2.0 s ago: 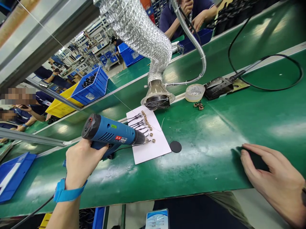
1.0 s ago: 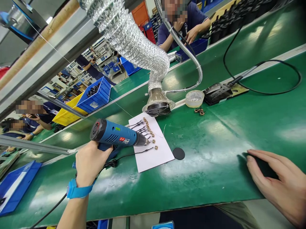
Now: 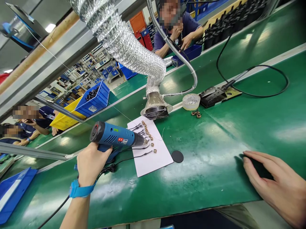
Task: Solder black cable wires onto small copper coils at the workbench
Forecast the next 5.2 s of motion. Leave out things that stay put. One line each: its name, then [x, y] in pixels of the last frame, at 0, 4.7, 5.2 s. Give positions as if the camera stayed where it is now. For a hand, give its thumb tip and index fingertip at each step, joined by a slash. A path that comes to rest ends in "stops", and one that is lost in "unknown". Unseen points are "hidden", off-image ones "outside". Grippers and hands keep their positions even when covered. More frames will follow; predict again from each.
blue heat gun: [115, 137] [113, 121] [114, 119]
left hand: [109, 145]/[101, 147] [110, 128]/[102, 130] [112, 127]/[105, 128]

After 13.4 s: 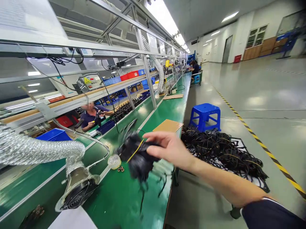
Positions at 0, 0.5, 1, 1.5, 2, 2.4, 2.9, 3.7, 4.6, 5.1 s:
bundle of black cables: [138, 158] outside outside outside outside outside outside outside hidden hidden
yellow rubber band: [136, 150] outside hidden hidden hidden hidden hidden hidden hidden hidden

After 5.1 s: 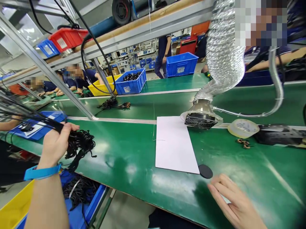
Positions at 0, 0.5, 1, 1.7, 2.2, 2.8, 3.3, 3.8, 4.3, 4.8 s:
bundle of black cables: [74, 141] [115, 146] [117, 151] [127, 151] stops
cluster of small copper coils: [244, 143] [244, 143] [244, 143] [244, 143] [244, 143] [244, 143] [243, 144] [246, 166] [225, 172] [219, 172]
left hand: [68, 122]/[75, 130] [126, 150]/[130, 148] [145, 165]/[151, 161] [177, 205]/[178, 171] [201, 176]/[196, 183] [240, 154]/[232, 152] [254, 149]/[249, 147] [261, 172]/[260, 169] [235, 170]/[228, 166] [224, 168]/[221, 171]
right hand: [211, 188]/[214, 198] [204, 191]/[205, 195] [204, 182]/[203, 187] [184, 183]/[182, 194] [209, 183]/[199, 184] [268, 185]/[251, 181] [263, 185]/[248, 181] [284, 179]/[262, 168] [244, 172]/[229, 165] [235, 172]/[224, 164]

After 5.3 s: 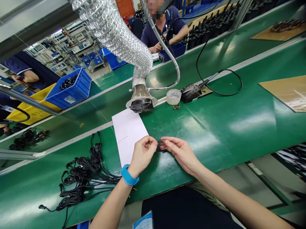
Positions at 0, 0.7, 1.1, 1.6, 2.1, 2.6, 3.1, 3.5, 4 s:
cluster of small copper coils: [163, 144] [162, 145] [161, 145] [161, 146] [160, 146] stops
left hand: [157, 142]/[157, 146] [160, 138]/[156, 145] [159, 141]/[158, 145] [160, 143]/[156, 151] [159, 147]/[158, 153] [160, 147]/[158, 152] [163, 153]/[159, 141] [160, 148]/[161, 147] [162, 149]/[161, 143]
right hand: [166, 142]/[161, 138] [165, 142]/[160, 142] [165, 143]/[160, 142] [164, 143]/[159, 142] [163, 144]/[158, 143] [162, 144]/[157, 144] [163, 144]/[158, 144] [167, 146]/[161, 147] [170, 151]/[166, 151]

